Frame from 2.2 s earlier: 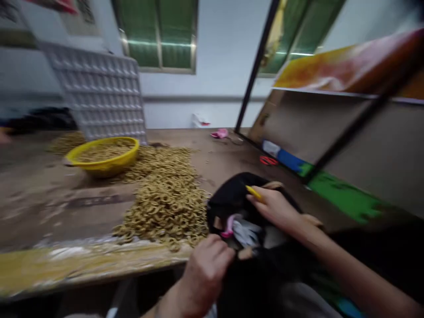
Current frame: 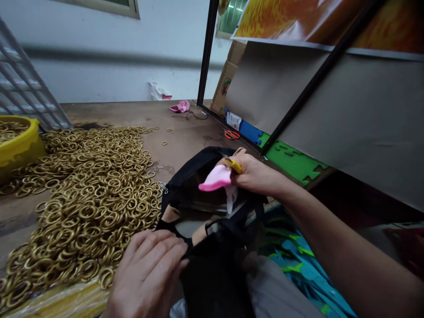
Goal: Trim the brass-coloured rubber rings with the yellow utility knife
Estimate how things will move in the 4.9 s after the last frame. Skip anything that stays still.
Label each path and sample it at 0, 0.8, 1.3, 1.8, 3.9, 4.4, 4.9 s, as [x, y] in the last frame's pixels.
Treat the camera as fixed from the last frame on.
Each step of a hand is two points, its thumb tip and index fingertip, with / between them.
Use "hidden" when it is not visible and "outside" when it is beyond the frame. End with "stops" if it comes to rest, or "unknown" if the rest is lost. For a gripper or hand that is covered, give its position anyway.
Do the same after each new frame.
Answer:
yellow utility knife: [235, 165] [262, 169] [262, 163] [245, 164] [235, 172] [248, 155] [256, 158]
black fabric bag with tan trim: [209, 205] [216, 209] [216, 209] [216, 209] [198, 218] [212, 213] [219, 216]
white glove with pink cuff: [222, 181] [246, 171] [244, 170] [238, 182] [223, 177] hidden hidden
crumpled white plastic wad: hidden hidden [190, 184] [209, 180] hidden hidden hidden
left hand: [177, 259]/[188, 251] [206, 184]/[208, 186] [174, 194]/[193, 186] [212, 186]/[211, 177] unknown
right hand: [218, 179]/[221, 181] [237, 158]/[227, 163] [237, 154]/[223, 156] [220, 174]/[217, 172] [212, 184]/[222, 168] [234, 161]/[233, 154] [239, 166]/[238, 160]

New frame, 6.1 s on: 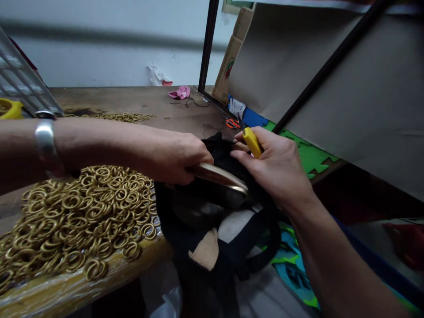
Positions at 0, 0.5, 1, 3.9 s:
yellow utility knife: [251, 141] [236, 167] [238, 162] [215, 144]
black fabric bag with tan trim: [215, 216] [208, 215] [210, 212] [199, 214]
flat gold-edged phone: [220, 178] [206, 169] hidden hidden
right hand: [234, 150]/[236, 144] [224, 174]/[224, 178] [230, 166]/[230, 165] [224, 144]/[212, 136]

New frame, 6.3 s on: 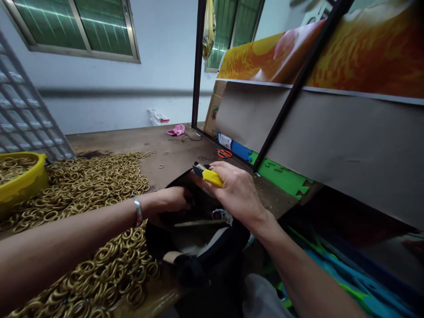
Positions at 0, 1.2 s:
yellow utility knife: [211, 178] [205, 186]
left hand: [187, 210]/[191, 210] [192, 238]/[188, 230]
right hand: [208, 182]/[206, 175] [200, 191]/[204, 189]

